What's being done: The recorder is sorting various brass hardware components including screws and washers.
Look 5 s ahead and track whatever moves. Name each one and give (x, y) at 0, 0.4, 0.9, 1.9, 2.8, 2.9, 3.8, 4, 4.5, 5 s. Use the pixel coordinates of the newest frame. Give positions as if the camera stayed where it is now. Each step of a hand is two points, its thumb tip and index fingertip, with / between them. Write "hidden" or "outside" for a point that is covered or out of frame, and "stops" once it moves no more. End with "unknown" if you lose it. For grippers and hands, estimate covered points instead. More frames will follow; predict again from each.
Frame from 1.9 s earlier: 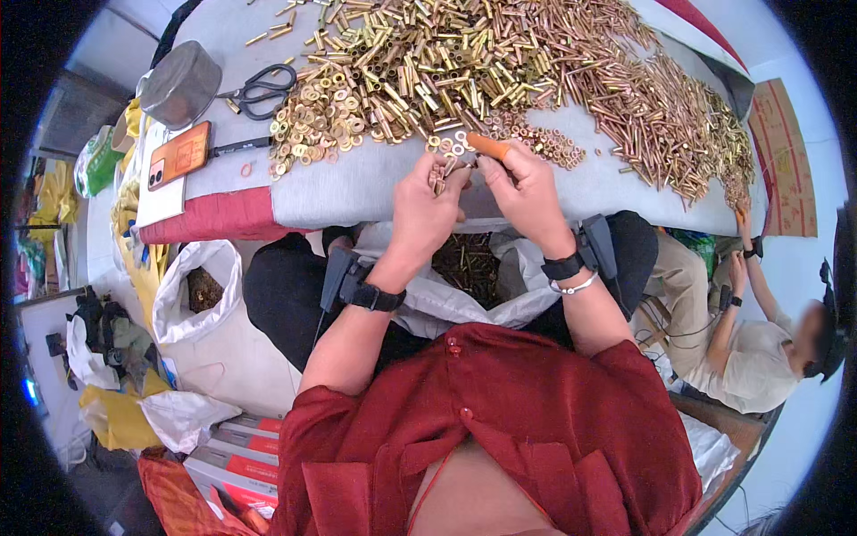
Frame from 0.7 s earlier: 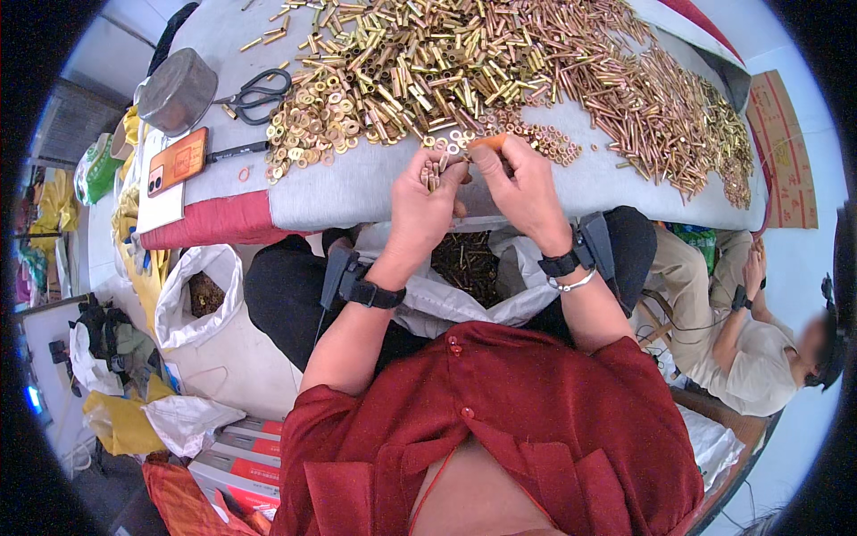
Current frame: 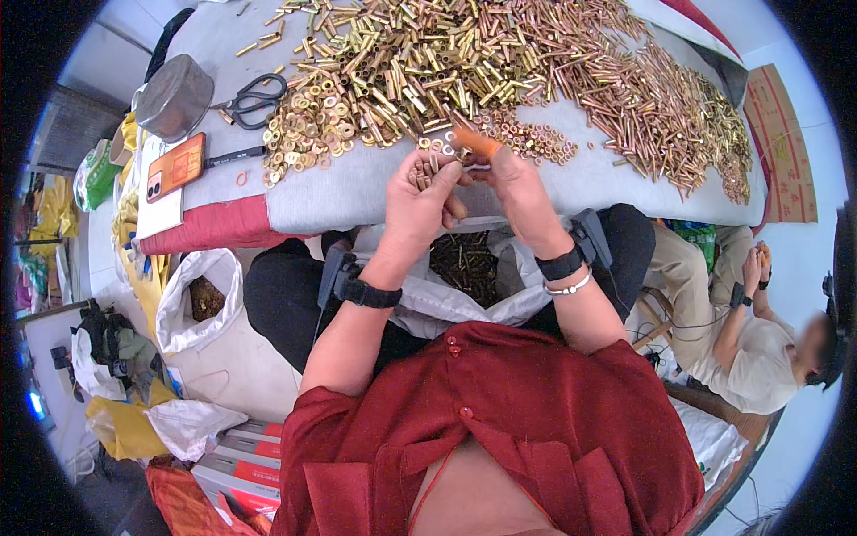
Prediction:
bunch of brass bolts: (422, 174) (413, 170) (445, 207) (421, 186) (412, 183) (413, 183) (421, 185) (416, 183) (428, 187) (429, 188)
assembled brass anchor bolt: (459, 157) (448, 160) (487, 224) hidden hidden hidden hidden hidden hidden hidden
brass anchor sleeve: hidden hidden (465, 121) (466, 172) (445, 168) (441, 174) (451, 174) (444, 172) (457, 178) (462, 181)
left hand: (456, 166)/(452, 164) (446, 164)/(447, 161) (475, 202)/(471, 202) (459, 180)/(456, 179) (444, 173)/(439, 174) (446, 175)/(441, 176) (452, 177)/(447, 179) (446, 175)/(440, 175) (459, 183)/(453, 184) (461, 185)/(456, 187)
right hand: (493, 150)/(466, 147) (527, 147)/(475, 153) (481, 132)/(482, 118) (479, 169)/(478, 158) (471, 170)/(480, 160) (471, 170)/(482, 159) (479, 164)/(488, 151) (474, 160)/(480, 147) (475, 171)/(474, 159) (480, 180)/(473, 165)

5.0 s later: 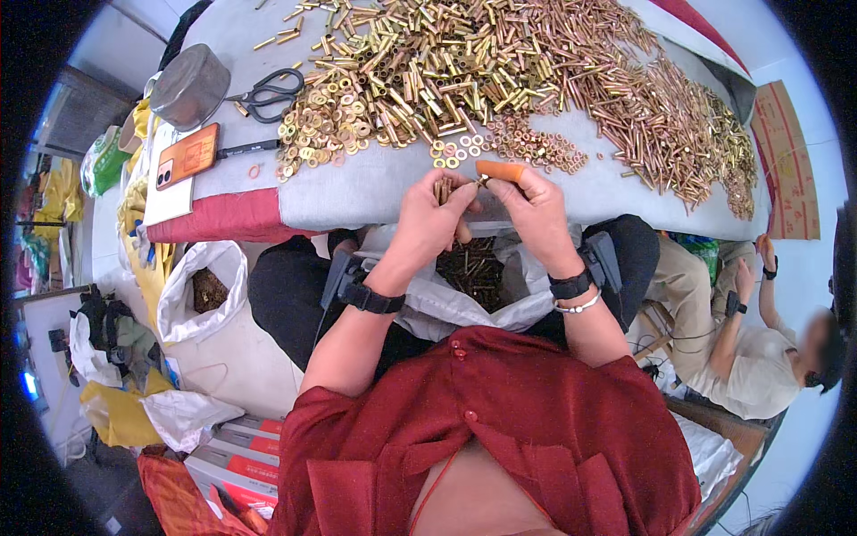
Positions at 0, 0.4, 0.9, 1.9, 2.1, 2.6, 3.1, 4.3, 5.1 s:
right hand: (492, 185)/(486, 170) (488, 174)/(500, 175) (488, 167)/(492, 166) (487, 173)/(477, 159) (485, 173)/(477, 161) (489, 178)/(484, 163) (485, 160)/(495, 164) (510, 140)/(494, 150) (495, 170)/(501, 149)

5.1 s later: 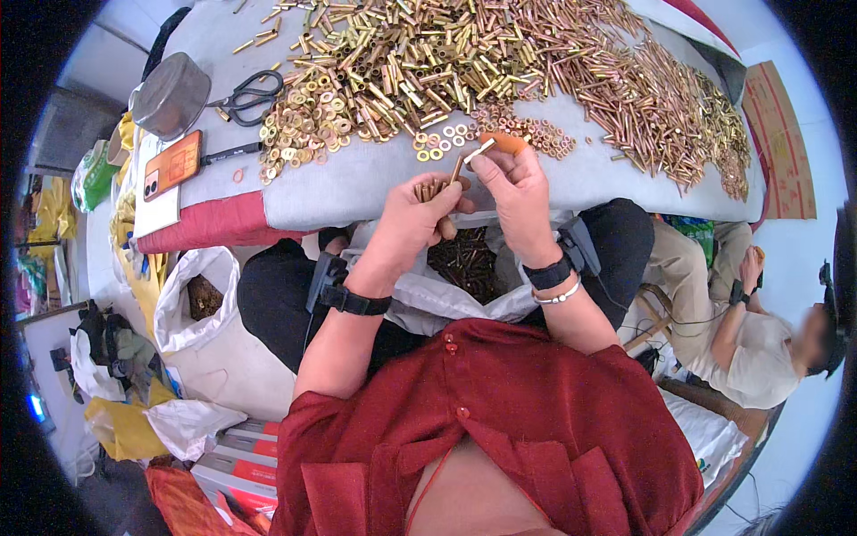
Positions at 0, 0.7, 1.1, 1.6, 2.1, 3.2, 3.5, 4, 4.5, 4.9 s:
bunch of brass bolts: (427, 190) (415, 182) (409, 180) (415, 180) (407, 176) (425, 181) (433, 183) (429, 175) (415, 172) (443, 200)
brass anchor sleeve: (479, 150) (445, 166) (440, 166) (447, 165) (434, 163) (452, 169) (452, 168) (458, 163) (445, 157) (476, 203)
flat brass washer: (473, 131) (473, 131) (460, 142) (450, 160) (434, 155) (455, 166) (455, 165) (463, 160) (450, 154) (482, 203)
small brass nut: hidden hidden hidden hidden hidden (460, 164) (460, 163) (469, 157) (455, 153) (487, 203)
left hand: (459, 186)/(463, 186) (445, 172)/(450, 181) (441, 171)/(437, 168) (443, 172)/(443, 171) (435, 166)/(431, 168) (451, 180)/(445, 173) (448, 174)/(442, 164) (459, 172)/(454, 166) (444, 162)/(445, 158) (470, 198)/(477, 196)
right hand: (480, 160)/(485, 138) (466, 146)/(472, 137) (462, 149)/(470, 143) (463, 178)/(470, 164) (485, 151)/(489, 143) (468, 166)/(463, 156) (471, 163)/(465, 152) (467, 147)/(482, 151) (527, 133)/(465, 139) (461, 116)/(470, 112)

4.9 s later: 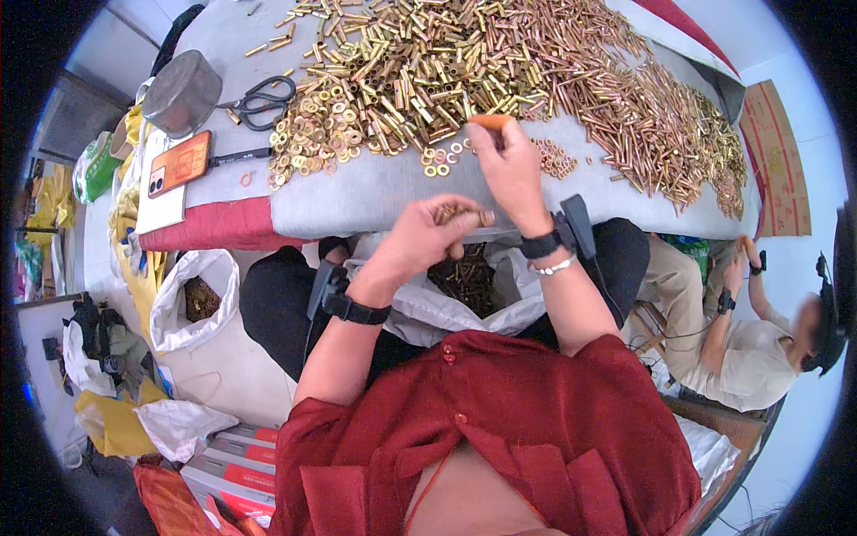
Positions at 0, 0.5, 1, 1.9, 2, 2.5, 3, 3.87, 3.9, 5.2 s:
bunch of brass bolts: (449, 214) (429, 196) (435, 203) (416, 194) (415, 192) (424, 192) (431, 199) (428, 195) stops
brass anchor sleeve: hidden (485, 129) (475, 174) (441, 179) (441, 179) (453, 181) (455, 189) (456, 186) (456, 186) (453, 175)
flat brass washer: (457, 147) (457, 147) (457, 147) (457, 147) (457, 147) (465, 174) (463, 177) (460, 183) (461, 183) (462, 172)
left hand: (475, 213)/(482, 211) (459, 183)/(467, 182) (470, 200)/(466, 205) (440, 178)/(449, 187) (441, 178)/(446, 184) (449, 185)/(449, 185) (456, 192)/(457, 192) (454, 190)/(454, 190) (457, 193)/(456, 192) (456, 180)/(457, 179)
right hand: (469, 132)/(478, 129) (481, 143)/(488, 130) (483, 187)/(485, 163) (477, 151)/(483, 143) (473, 148)/(478, 140) (472, 180)/(478, 175) (465, 209)/(468, 197) (475, 179)/(482, 174) (474, 181)/(481, 176) (524, 158)/(465, 163)

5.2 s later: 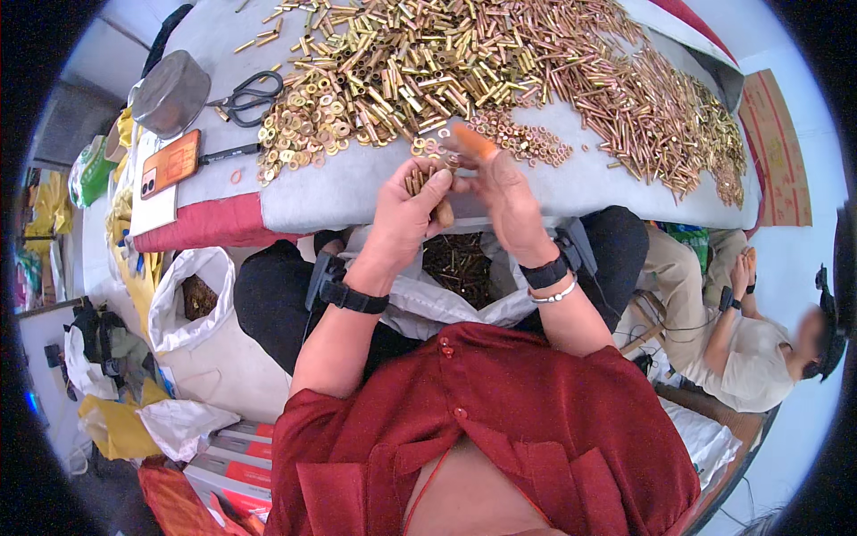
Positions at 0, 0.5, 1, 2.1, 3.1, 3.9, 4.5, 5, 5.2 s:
bunch of brass bolts: (416, 181) (451, 224) (407, 182) (411, 188) (417, 189) (419, 198) (422, 192) (428, 191) (431, 193)
brass anchor sleeve: (443, 165) (487, 234) hidden hidden hidden hidden hidden hidden hidden
brass anchor sleeve: hidden hidden hidden (450, 164) (443, 172) (438, 181) (447, 178) stops
flat brass washer: (443, 133) (443, 133) (443, 133) (443, 133) (447, 167) (438, 163) (450, 175) stops
left hand: (446, 171)/(447, 169) (480, 222)/(489, 226) (436, 171)/(441, 171) (442, 181)/(443, 182) (444, 180)/(444, 182) (434, 166)/(442, 172) (444, 186)/(443, 182) stops
right hand: (515, 146)/(455, 152) (464, 120)/(472, 104) (477, 149)/(468, 134) (469, 168)/(461, 152) (454, 177)/(459, 168) (467, 140)/(465, 129) (463, 170)/(454, 159) (471, 172)/(466, 159) (470, 171)/(471, 161)

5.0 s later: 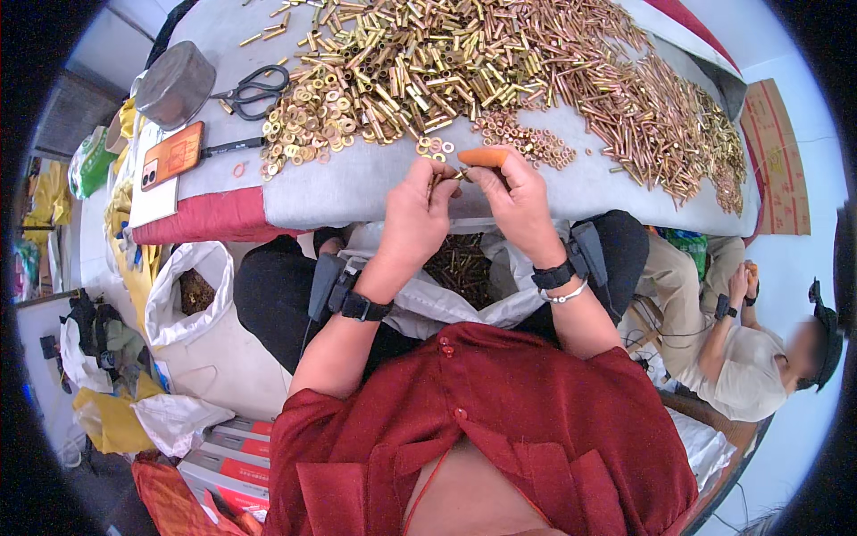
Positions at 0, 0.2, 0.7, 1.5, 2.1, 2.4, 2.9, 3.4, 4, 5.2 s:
bunch of brass bolts: (433, 190) (436, 192) (420, 180) (423, 182) (424, 184) (425, 193) (415, 188) (422, 192) (417, 185) (428, 186)
brass anchor sleeve: hidden hidden hidden hidden (466, 137) (470, 159) (442, 167) (449, 177) (434, 170) (443, 173)
flat brass washer: (447, 147) (447, 147) (447, 147) (447, 147) (447, 147) (447, 147) (451, 161) (454, 173) (442, 160) (449, 170)
left hand: (452, 182)/(448, 176) (453, 181)/(448, 175) (444, 168)/(449, 165) (454, 181)/(467, 181) (450, 177)/(453, 176) (459, 184)/(460, 188) (444, 171)/(444, 175) (452, 181)/(450, 180) (442, 173)/(440, 174) (446, 179)/(440, 169)
right hand: (476, 172)/(471, 159) (476, 171)/(476, 161) (535, 147)/(468, 151) (449, 135)/(450, 126) (465, 149)/(469, 141) (471, 168)/(473, 149) (453, 156)/(462, 149) (460, 180)/(465, 171) (484, 129)/(484, 117) (465, 165)/(465, 158)

